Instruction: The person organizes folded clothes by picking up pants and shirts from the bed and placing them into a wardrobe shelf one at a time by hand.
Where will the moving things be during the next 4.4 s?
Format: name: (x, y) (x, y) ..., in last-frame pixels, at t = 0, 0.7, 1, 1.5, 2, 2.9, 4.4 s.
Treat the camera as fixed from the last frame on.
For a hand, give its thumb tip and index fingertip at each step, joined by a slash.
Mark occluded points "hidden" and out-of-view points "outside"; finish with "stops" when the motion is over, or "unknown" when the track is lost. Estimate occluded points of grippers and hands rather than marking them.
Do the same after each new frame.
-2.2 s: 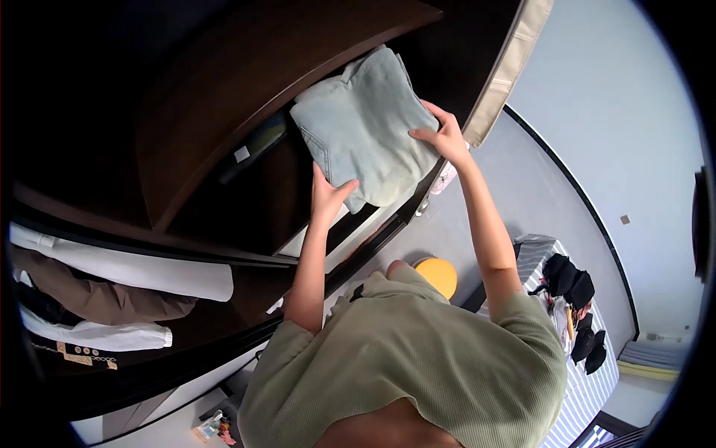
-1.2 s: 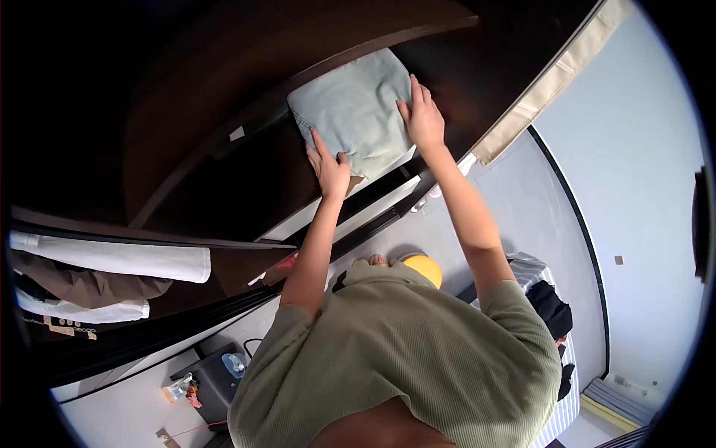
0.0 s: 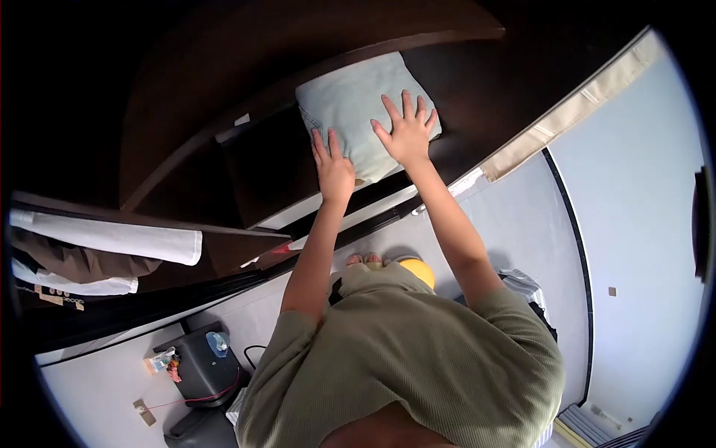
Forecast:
left hand: (341, 157)/(331, 129) (342, 194)/(349, 178) (346, 224)/(359, 216) (385, 294)/(400, 295) (410, 381)/(420, 387) (348, 445)/outside outside/(373, 446)
right hand: (375, 123)/(386, 98) (416, 195)/(415, 181) (407, 247)/(410, 231) (412, 333)/(421, 325) (405, 407)/(415, 404) outside outside/(352, 443)

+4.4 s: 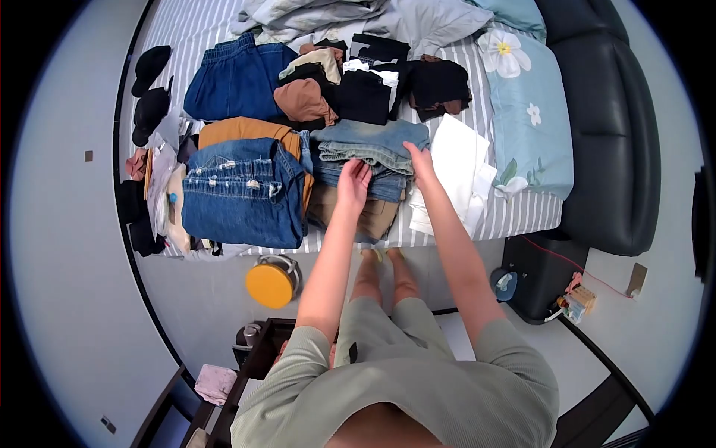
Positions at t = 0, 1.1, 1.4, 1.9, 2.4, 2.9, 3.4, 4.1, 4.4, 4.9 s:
folded faded blue jeans: (371, 144) (370, 147) (370, 148) (371, 159) (368, 194) (364, 207) (368, 217) (373, 261) (343, 292) (263, 394)
left hand: (351, 159)/(359, 159) (363, 148)/(353, 150) (364, 153)/(359, 156) (357, 169)/(356, 171) (353, 220)/(353, 219) (347, 239)/(343, 234) (349, 253)/(349, 252) (333, 325)/(316, 302) (334, 374)/(290, 345) (300, 440)/(269, 436)
right hand: (405, 142)/(406, 144) (408, 145)/(407, 142) (378, 139)/(367, 116) (358, 102)/(353, 88) (357, 118)/(348, 106) (370, 144)/(368, 125) (403, 183)/(407, 184) (437, 261)/(417, 224) (424, 311)/(394, 244) (314, 419)/(249, 390)

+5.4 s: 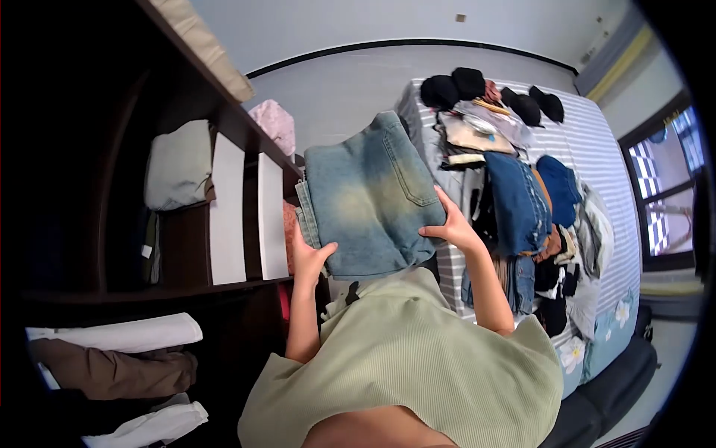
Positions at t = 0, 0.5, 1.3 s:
folded faded blue jeans: (369, 198) (289, 180) (203, 145)
left hand: (332, 242)/(313, 210) (274, 229)/(249, 208) (214, 185)/(190, 192)
right hand: (421, 233)/(424, 184) (343, 189)/(335, 155) (243, 121)/(224, 108)

